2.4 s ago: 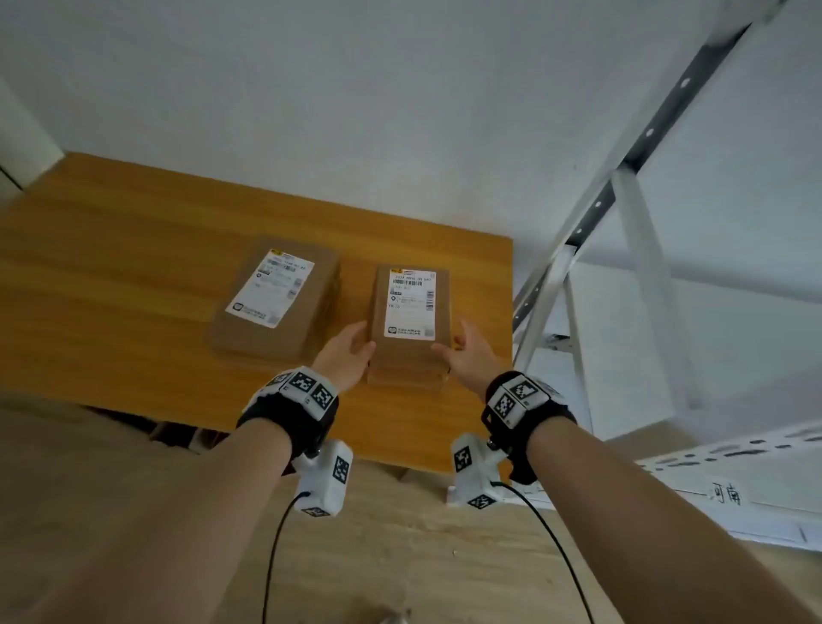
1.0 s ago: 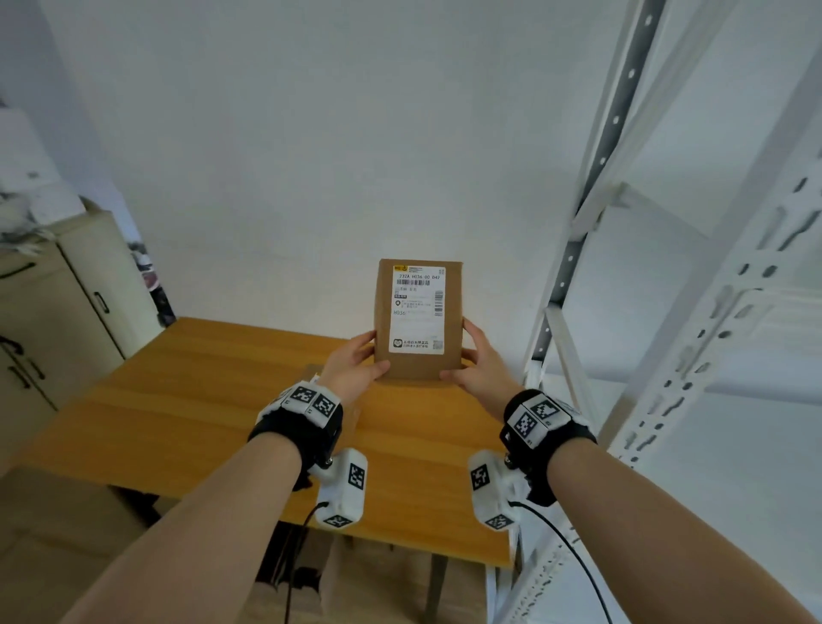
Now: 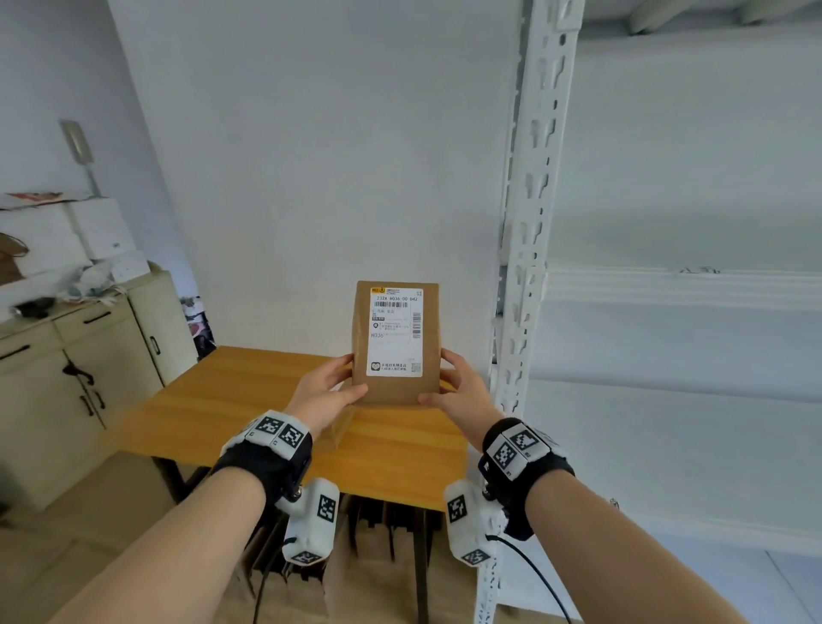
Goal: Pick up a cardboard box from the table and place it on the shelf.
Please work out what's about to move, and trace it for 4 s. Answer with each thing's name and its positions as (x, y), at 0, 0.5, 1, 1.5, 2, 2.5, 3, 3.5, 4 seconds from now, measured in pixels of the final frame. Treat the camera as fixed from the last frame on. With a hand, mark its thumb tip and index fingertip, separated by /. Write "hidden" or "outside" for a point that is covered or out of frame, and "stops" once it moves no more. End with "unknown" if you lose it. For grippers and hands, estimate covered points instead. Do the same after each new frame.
small taped cardboard box with white label: (396, 342) (524, 409) outside (809, 169) (713, 175) (684, 208) (694, 208) (713, 219) (713, 219)
left hand: (369, 392)/(356, 353) (478, 483)/(448, 409) (743, 400)/(691, 324) (749, 192)/(731, 171) (683, 168)/(677, 176) (662, 187)/(647, 199) (668, 191)/(645, 193) (646, 291)/(621, 276) (518, 482)/(504, 445)
right hand: (417, 402)/(435, 351) (563, 508)/(567, 416) outside outside (754, 169)/(735, 169) (719, 190)/(713, 196) (744, 190)/(740, 196) (761, 296)/(751, 270) (649, 501)/(631, 446)

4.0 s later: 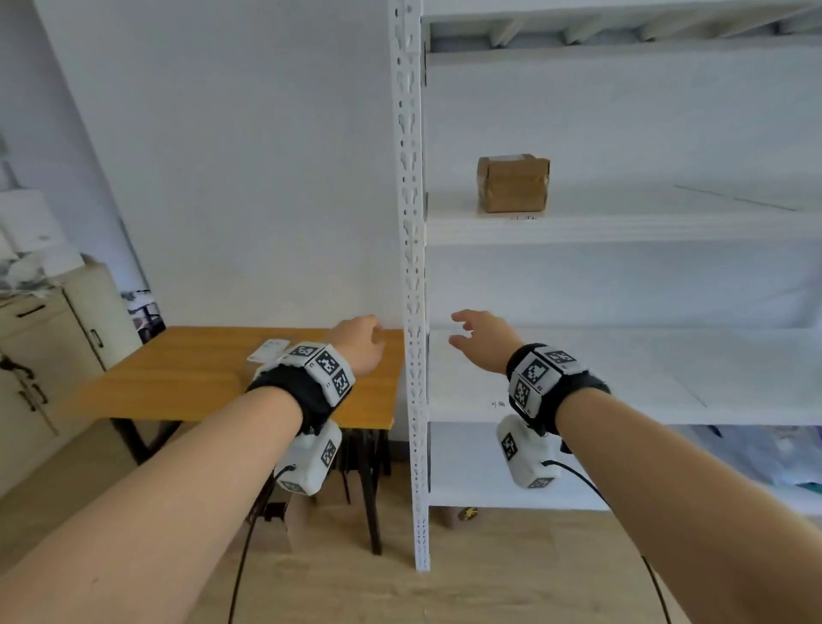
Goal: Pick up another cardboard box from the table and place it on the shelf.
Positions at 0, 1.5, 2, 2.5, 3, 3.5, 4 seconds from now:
wider cardboard box with white label: (268, 356) (268, 356) (264, 353) (267, 354) (259, 303) (246, 262) (243, 263)
left hand: (382, 337)/(380, 324) (211, 367)/(217, 366) (245, 359)/(248, 357) (244, 362)/(248, 360) (234, 322)/(232, 313) (220, 289)/(217, 272) (216, 292)/(213, 272)
right hand: (452, 335)/(452, 315) (255, 363)/(262, 357) (266, 360)/(284, 351) (275, 365)/(288, 357) (266, 325)/(285, 308) (257, 292)/(275, 268) (255, 292)/(273, 267)

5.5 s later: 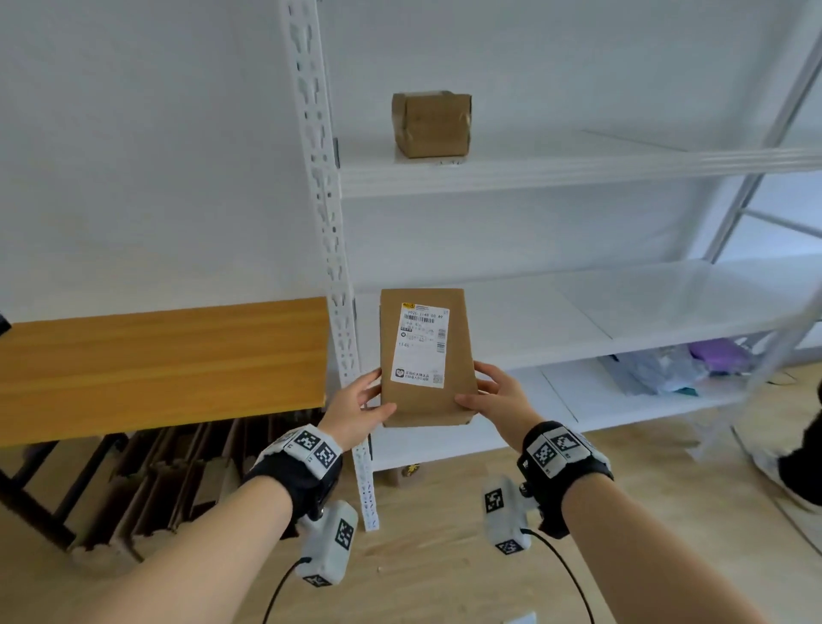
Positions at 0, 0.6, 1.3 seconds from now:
wider cardboard box with white label: (426, 356) (443, 307) (423, 302)
left hand: (396, 408)/(380, 367) (422, 332)/(415, 317) (405, 320)/(400, 315)
right hand: (456, 403)/(465, 367) (466, 331)/(468, 314) (442, 319)/(443, 309)

